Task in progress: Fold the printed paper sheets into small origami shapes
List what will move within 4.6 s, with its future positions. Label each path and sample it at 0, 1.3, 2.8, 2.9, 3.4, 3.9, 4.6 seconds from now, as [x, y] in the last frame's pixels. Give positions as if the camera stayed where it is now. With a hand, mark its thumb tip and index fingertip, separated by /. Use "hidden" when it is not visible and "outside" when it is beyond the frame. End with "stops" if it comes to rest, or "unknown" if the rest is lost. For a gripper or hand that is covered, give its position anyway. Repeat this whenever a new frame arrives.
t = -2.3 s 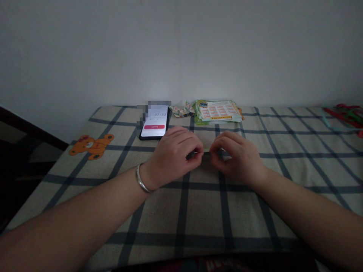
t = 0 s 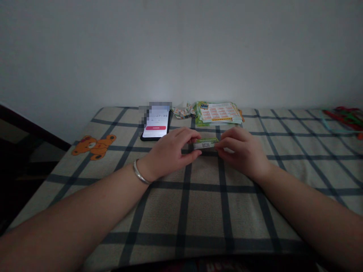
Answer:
small folded printed paper: [205, 144] [204, 146] [205, 153] [205, 152] [202, 150] [206, 153] [207, 152]
left hand: [198, 151]/[200, 140] [196, 155]/[198, 143] [197, 156]/[197, 153] [196, 156]/[196, 152] [194, 156]/[195, 151] [201, 166]/[203, 167] [202, 166]/[205, 168]
right hand: [218, 148]/[218, 150] [212, 151]/[207, 137] [219, 156]/[210, 155] [219, 158]/[210, 157] [213, 168]/[204, 167] [219, 160]/[213, 164] [214, 151]/[212, 154]

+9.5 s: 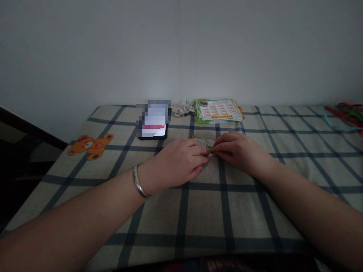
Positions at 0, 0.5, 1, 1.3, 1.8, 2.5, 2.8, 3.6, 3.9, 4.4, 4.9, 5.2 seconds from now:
left hand: [202, 167]/[208, 162] [202, 164]/[208, 161] [201, 168]/[209, 160] [202, 170]/[207, 161] [201, 165]/[209, 161] [197, 164]/[208, 162] [195, 162]/[207, 164] [194, 163]/[200, 164] [197, 161]/[199, 162] [202, 163]/[200, 157] [201, 150]/[200, 151] [200, 147]/[198, 132]
right hand: [216, 153]/[212, 155] [217, 153]/[213, 154] [217, 154]/[214, 154] [216, 156]/[214, 158] [221, 157]/[217, 158] [229, 152]/[229, 155] [231, 151]/[229, 152] [222, 148]/[213, 144] [220, 150]/[213, 149] [212, 160]/[213, 159] [212, 154]/[211, 147] [213, 148]/[213, 144]

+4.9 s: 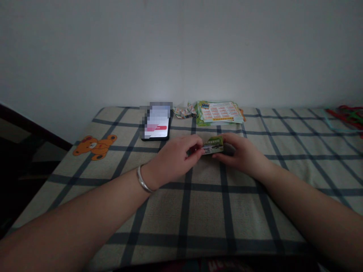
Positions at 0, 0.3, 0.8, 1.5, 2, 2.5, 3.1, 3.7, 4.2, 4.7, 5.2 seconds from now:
left hand: [203, 152]/[202, 152] [202, 148]/[200, 134] [196, 144]/[192, 117] [199, 158]/[201, 158] [198, 158]/[200, 159] [194, 162]/[204, 162] [194, 161]/[205, 164] [195, 162]/[208, 161] [197, 162]/[208, 161] [199, 165]/[210, 161] [199, 165]/[211, 159]
right hand: [213, 155]/[213, 149] [215, 149]/[215, 146] [215, 149]/[214, 137] [220, 148]/[211, 145] [224, 152]/[209, 150] [217, 159]/[212, 160] [212, 151]/[214, 153] [213, 153]/[214, 152] [215, 154]/[211, 152] stops

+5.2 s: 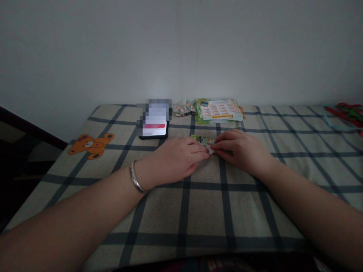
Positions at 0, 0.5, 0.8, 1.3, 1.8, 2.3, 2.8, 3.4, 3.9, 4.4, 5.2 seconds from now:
left hand: [198, 163]/[210, 157] [197, 165]/[208, 158] [199, 165]/[207, 159] [198, 164]/[206, 160] [196, 165]/[209, 160] [199, 166]/[208, 159] [199, 165]/[209, 158] [200, 163]/[210, 158] [200, 163]/[209, 159] [199, 165]/[207, 161] [198, 164]/[206, 163]
right hand: [216, 151]/[212, 150] [217, 151]/[212, 150] [217, 155]/[214, 157] [217, 158]/[213, 160] [222, 150]/[212, 155] [219, 152]/[212, 155] [222, 149]/[213, 153] [217, 152]/[214, 156] [223, 152]/[213, 154] [228, 150]/[216, 153] [233, 144]/[228, 147]

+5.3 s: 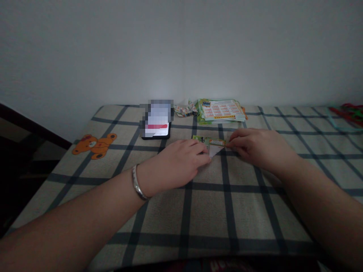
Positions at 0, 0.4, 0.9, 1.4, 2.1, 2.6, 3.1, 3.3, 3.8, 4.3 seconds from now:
small folded printed paper: [211, 146] [210, 147] [209, 144] [213, 153] [210, 152] [206, 156] [206, 158] [207, 155] [208, 152] [206, 153]
left hand: [198, 165]/[207, 163] [194, 162]/[202, 162] [196, 154]/[201, 147] [203, 161]/[205, 149] [200, 153]/[199, 150] [201, 156]/[200, 155] [212, 177]/[204, 153] [205, 167]/[203, 154] [202, 163]/[202, 156] [204, 163]/[203, 156]
right hand: [234, 146]/[231, 148] [229, 147]/[223, 145] [223, 147]/[216, 138] [221, 153]/[215, 145] [221, 148]/[214, 144] [217, 156]/[211, 154] [216, 159]/[214, 159] [215, 161]/[216, 162] [213, 161]/[215, 162] [215, 163]/[210, 158]

